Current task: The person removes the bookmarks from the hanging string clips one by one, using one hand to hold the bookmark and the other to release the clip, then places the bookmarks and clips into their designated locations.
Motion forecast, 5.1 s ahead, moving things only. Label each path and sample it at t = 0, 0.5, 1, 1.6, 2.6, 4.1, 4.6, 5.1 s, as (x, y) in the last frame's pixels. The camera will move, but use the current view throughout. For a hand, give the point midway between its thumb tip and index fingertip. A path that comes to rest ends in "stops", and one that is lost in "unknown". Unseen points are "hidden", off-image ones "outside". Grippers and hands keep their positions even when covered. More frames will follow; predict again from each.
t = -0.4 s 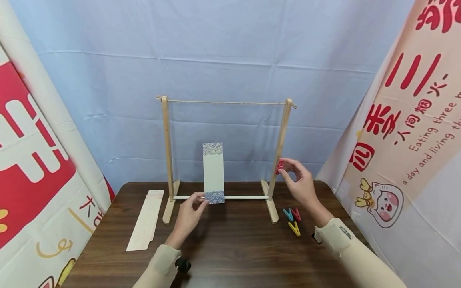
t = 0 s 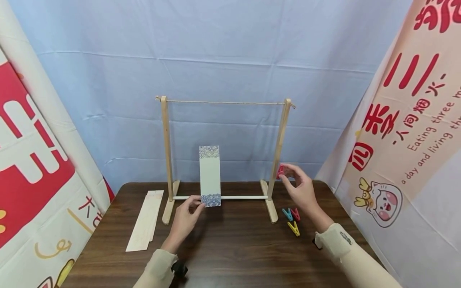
pale green bookmark with blue patterned ends: (210, 176) (204, 180) (196, 183) (188, 188) (168, 198) (145, 208) (142, 212) (141, 215)
red clothespin: (280, 172) (285, 179) (288, 183) (291, 190) (295, 202) (301, 216) (302, 219) (302, 221)
left hand: (210, 201) (203, 206) (196, 210) (187, 215) (165, 224) (142, 234) (138, 237) (134, 239)
right hand: (286, 170) (290, 178) (293, 183) (295, 189) (299, 202) (304, 216) (306, 221) (308, 223)

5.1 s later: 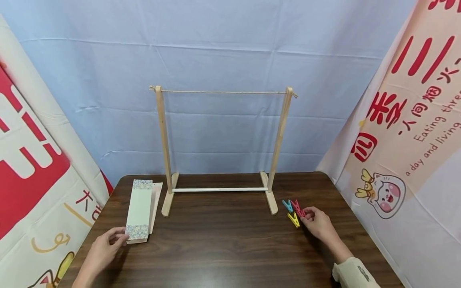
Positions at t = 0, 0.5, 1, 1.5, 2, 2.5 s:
pale green bookmark with blue patterned ends: (140, 208) (140, 211) (139, 215) (141, 218) stops

